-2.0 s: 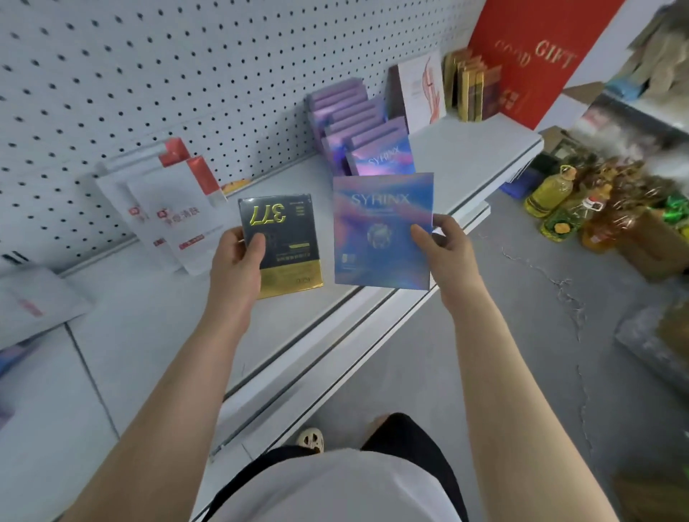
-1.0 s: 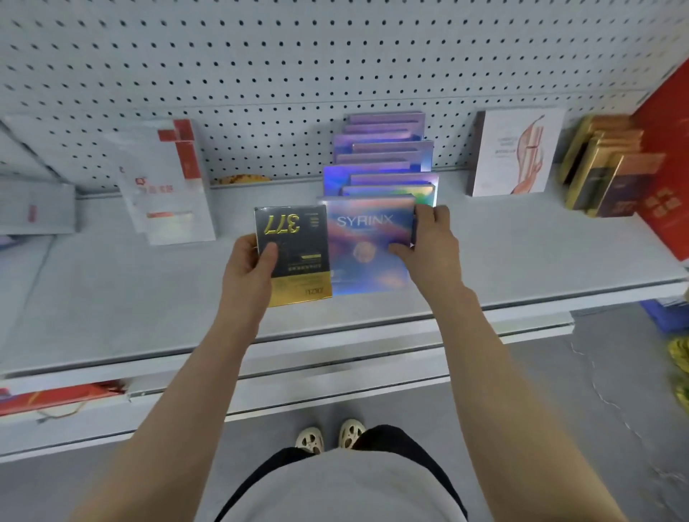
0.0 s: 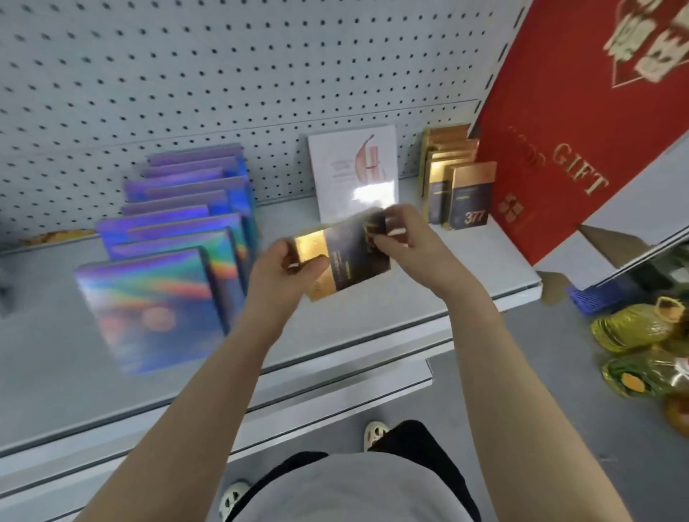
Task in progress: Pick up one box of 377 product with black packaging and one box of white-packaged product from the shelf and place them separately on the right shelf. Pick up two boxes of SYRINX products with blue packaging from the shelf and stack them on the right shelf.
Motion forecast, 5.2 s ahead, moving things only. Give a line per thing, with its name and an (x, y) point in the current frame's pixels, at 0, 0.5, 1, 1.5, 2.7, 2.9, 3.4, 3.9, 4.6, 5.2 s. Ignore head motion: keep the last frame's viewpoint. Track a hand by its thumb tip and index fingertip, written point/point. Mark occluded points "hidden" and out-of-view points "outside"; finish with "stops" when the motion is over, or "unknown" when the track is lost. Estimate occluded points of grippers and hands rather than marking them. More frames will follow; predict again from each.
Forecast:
black and gold 377 box: (342, 254) (468, 207) (454, 208) (463, 199) stops
left hand: (327, 263)/(314, 250) (440, 216)/(420, 195) (444, 226)/(435, 212) (388, 236)/(385, 221) outside outside outside outside outside outside
right hand: (377, 239)/(378, 217) (479, 203)/(490, 158) (470, 203)/(471, 172) (442, 207)/(438, 193) outside outside outside outside outside outside

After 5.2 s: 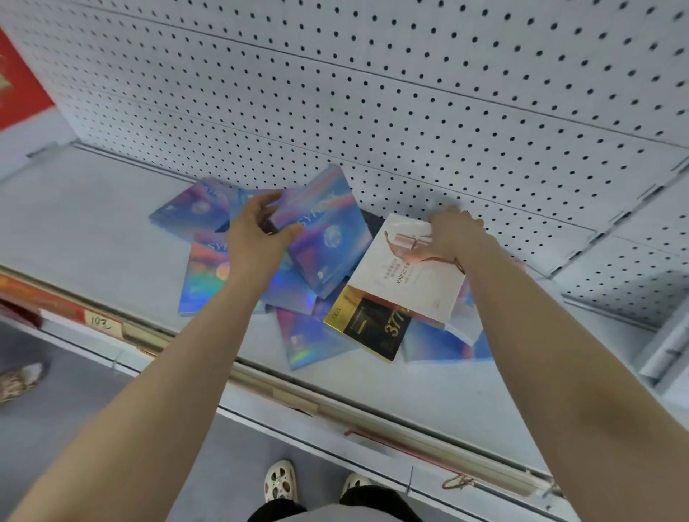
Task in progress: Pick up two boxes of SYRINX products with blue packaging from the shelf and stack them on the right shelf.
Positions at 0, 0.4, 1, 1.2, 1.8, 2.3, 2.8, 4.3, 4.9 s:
blue holographic SYRINX box: (323, 229) (332, 236) (316, 306) (328, 347) (463, 475) outside outside outside outside
white box with serum bottle picture: (411, 267) (412, 284) (443, 294) (467, 339) outside outside outside outside outside
left hand: (299, 227)/(276, 197) (307, 234)/(289, 228) (274, 265)/(274, 274) (294, 296)/(293, 304) (454, 401)/(449, 409) outside outside outside outside
right hand: (396, 263)/(431, 237) (413, 262)/(457, 240) (502, 282)/(487, 288) (531, 346)/(516, 344) outside outside outside outside outside

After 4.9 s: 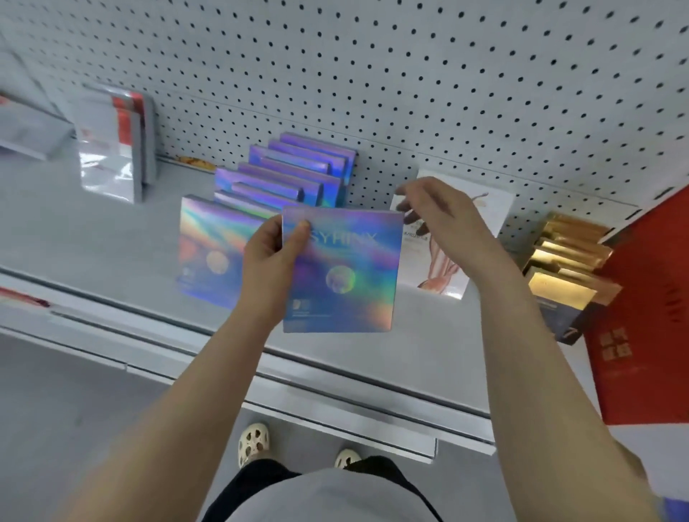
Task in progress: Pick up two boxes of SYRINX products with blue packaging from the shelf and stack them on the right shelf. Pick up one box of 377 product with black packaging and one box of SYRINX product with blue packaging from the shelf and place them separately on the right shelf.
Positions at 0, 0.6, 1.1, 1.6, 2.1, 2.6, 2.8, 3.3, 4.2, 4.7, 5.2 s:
blue holographic SYRINX box: (341, 271) (236, 280) (238, 268) (232, 270) stops
left hand: (308, 224)/(311, 231) (199, 284)/(186, 240) (210, 286)/(190, 228) (183, 268)/(173, 232) outside outside outside outside outside outside outside
right hand: (409, 190)/(398, 196) (272, 255)/(277, 242) (262, 269)/(274, 231) (257, 241)/(272, 217) (89, 272)/(97, 256) outside outside outside outside outside outside

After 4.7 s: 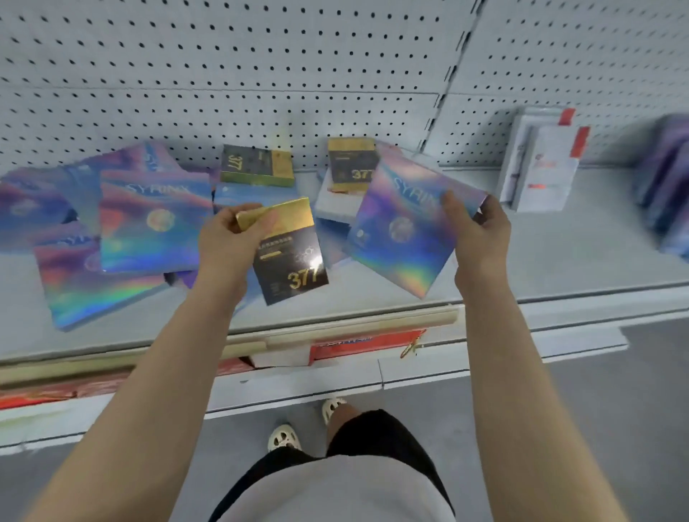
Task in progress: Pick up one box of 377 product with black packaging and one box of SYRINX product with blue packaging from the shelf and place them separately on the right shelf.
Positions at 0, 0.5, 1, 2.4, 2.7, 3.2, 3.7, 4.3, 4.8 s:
blue holographic SYRINX box: (411, 223) (565, 272) outside (613, 145) (608, 144) stops
black and gold 377 box: (284, 251) (451, 252) (588, 230) (622, 170) (628, 174) (653, 204) outside outside outside
left hand: (276, 215)/(264, 208) (441, 214)/(440, 211) (579, 197)/(577, 192) (616, 146)/(608, 141) (621, 150)/(615, 145) (651, 176)/(636, 173) outside outside outside
right hand: (446, 199)/(452, 198) (635, 252)/(628, 259) outside (671, 117)/(655, 107) (665, 130)/(653, 108) outside/(677, 159) outside outside outside

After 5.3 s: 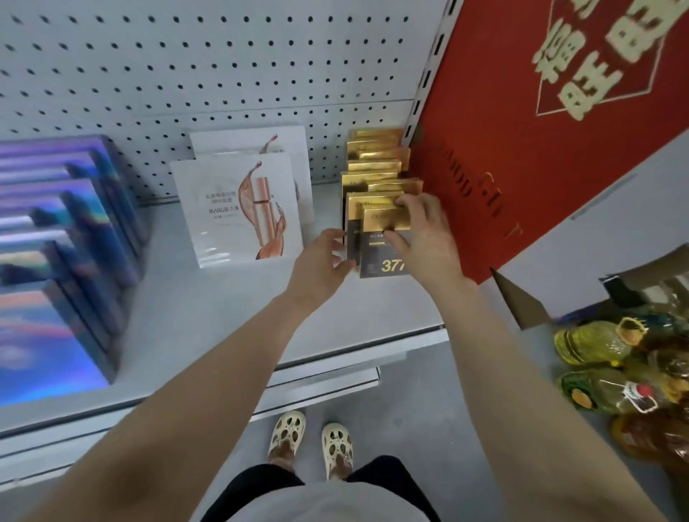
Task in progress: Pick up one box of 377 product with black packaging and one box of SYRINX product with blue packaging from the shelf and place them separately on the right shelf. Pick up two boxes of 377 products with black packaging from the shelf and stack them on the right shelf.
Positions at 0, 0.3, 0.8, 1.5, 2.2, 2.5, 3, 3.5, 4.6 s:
left hand: (353, 259)/(343, 237) (315, 278)/(311, 259) (60, 502)/(59, 477) outside outside outside outside outside outside
right hand: (389, 237)/(398, 205) (383, 238)/(386, 211) (172, 411)/(170, 390) outside outside outside outside outside outside

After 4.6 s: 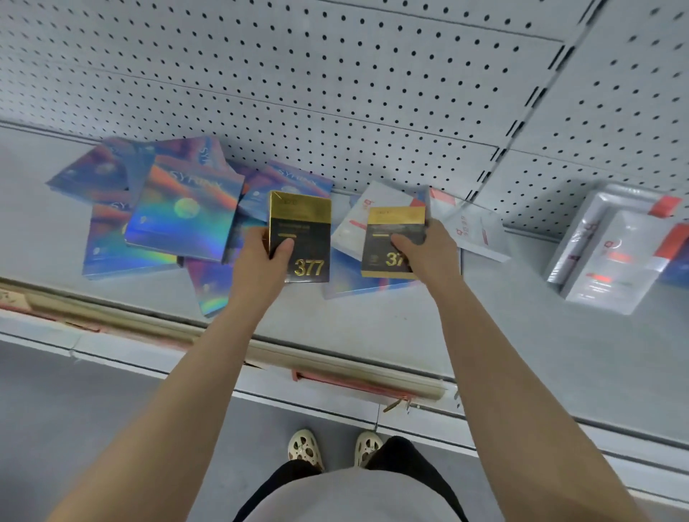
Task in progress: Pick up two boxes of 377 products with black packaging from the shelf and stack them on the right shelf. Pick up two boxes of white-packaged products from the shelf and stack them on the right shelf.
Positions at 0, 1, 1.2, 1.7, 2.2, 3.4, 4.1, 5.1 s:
black and gold 377 box: (299, 238) outside outside outside outside outside outside hidden
black and gold 377 box: (394, 242) outside outside outside outside outside outside hidden
left hand: (288, 238)/(277, 236) outside outside outside outside outside outside outside
right hand: (392, 236)/(416, 223) outside outside outside outside outside outside outside

